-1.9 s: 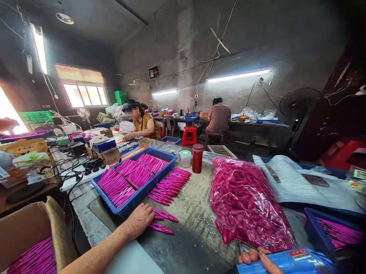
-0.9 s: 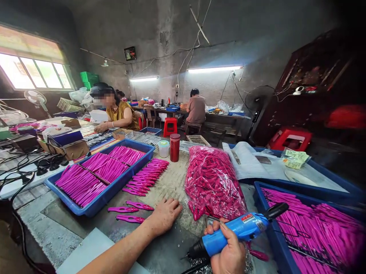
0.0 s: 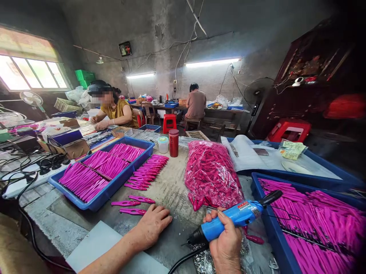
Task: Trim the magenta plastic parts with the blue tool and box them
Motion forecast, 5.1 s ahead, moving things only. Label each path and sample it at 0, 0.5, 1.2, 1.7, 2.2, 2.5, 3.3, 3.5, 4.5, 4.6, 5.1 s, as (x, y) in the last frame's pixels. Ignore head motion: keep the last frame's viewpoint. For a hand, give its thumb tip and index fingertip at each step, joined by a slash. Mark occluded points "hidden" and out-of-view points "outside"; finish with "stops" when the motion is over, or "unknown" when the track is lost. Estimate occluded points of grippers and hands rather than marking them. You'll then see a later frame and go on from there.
magenta plastic part: (133, 212) (133, 212) (133, 212) (133, 212) (133, 212) (133, 212) (133, 212) (133, 212) (137, 215) (140, 217) (146, 213)
left hand: (165, 223)/(169, 224) (159, 223)/(167, 222) (154, 224)/(163, 222) (156, 228)/(165, 224) (162, 227)/(170, 226) (167, 224)/(175, 221) (172, 230)/(181, 226) (166, 227)/(177, 224) (141, 215)/(143, 217) (143, 217)/(144, 218) (149, 215)/(150, 219)

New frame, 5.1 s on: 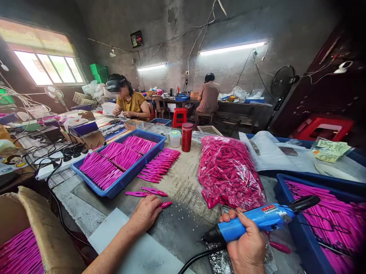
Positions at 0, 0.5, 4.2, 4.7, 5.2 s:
blue electric screwdriver: (253, 221) (253, 223) (239, 210) (193, 181) (190, 181)
magenta plastic part: (161, 205) (168, 205) (168, 206) (170, 205) (170, 204)
left hand: (161, 207)/(162, 210) (167, 207)/(168, 210) (170, 210)/(173, 211) stops
right hand: (238, 212)/(239, 212) (239, 211)/(239, 211) (222, 201)/(227, 199) (178, 181)/(188, 176) (175, 180)/(184, 176)

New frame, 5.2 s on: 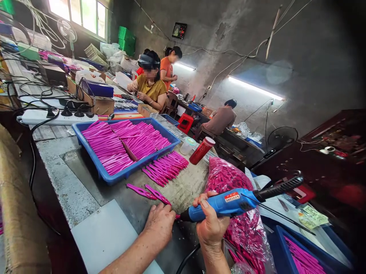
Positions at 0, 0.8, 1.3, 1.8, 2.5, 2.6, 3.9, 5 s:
blue electric screwdriver: (221, 206) (218, 203) (206, 194) (258, 238) (271, 263) (268, 259) (225, 213) (202, 188)
magenta plastic part: (176, 216) (175, 217) (173, 218) (170, 219) (168, 225) (168, 225) (171, 229) (171, 230)
left hand: (170, 222)/(173, 222) (169, 222)/(173, 223) (169, 221)/(172, 223) (169, 224)/(167, 227) (167, 230)/(165, 236) (167, 230)/(165, 236) stops
right hand: (204, 198)/(210, 196) (200, 197)/(207, 194) (187, 193)/(195, 192) (229, 222)/(236, 219) (245, 244)/(248, 239) (244, 244)/(245, 238) (207, 205)/(213, 204) (186, 191)/(191, 190)

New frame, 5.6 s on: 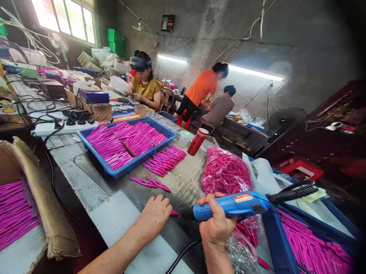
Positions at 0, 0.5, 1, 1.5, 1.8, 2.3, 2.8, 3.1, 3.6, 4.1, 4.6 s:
blue electric screwdriver: (230, 206) (266, 237) (269, 239) (272, 241) (270, 239) (268, 238) stops
magenta plastic part: (172, 214) (151, 214) (146, 213) (146, 213) (146, 213) (142, 201) (141, 195) stops
magenta plastic part: (144, 183) (144, 183) (148, 184) (164, 199) (166, 204) (163, 203) (168, 205) (174, 208) (175, 213) stops
left hand: (163, 212)/(166, 217) (150, 211)/(146, 217) (145, 183)/(145, 185) (161, 198)/(158, 200) (160, 208)/(160, 208) (145, 202)/(143, 205) (168, 206)/(166, 207) (173, 208)/(169, 211) (173, 213)/(170, 217) stops
right hand: (211, 197)/(217, 197) (241, 221)/(245, 219) unknown

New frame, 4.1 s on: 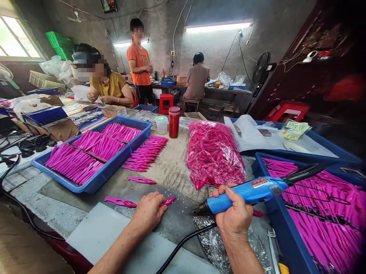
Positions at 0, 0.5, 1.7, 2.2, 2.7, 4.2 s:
blue electric screwdriver: (245, 194) (246, 194) (205, 181) (199, 179) (193, 179) (225, 189)
magenta plastic part: (166, 202) (166, 204) (169, 203) (169, 203) (170, 204) (173, 202)
right hand: (228, 187)/(230, 186) (229, 188)/(230, 187) (184, 180)/(193, 175) (178, 180)/(189, 174) (172, 181)/(182, 175) (201, 186)/(209, 181)

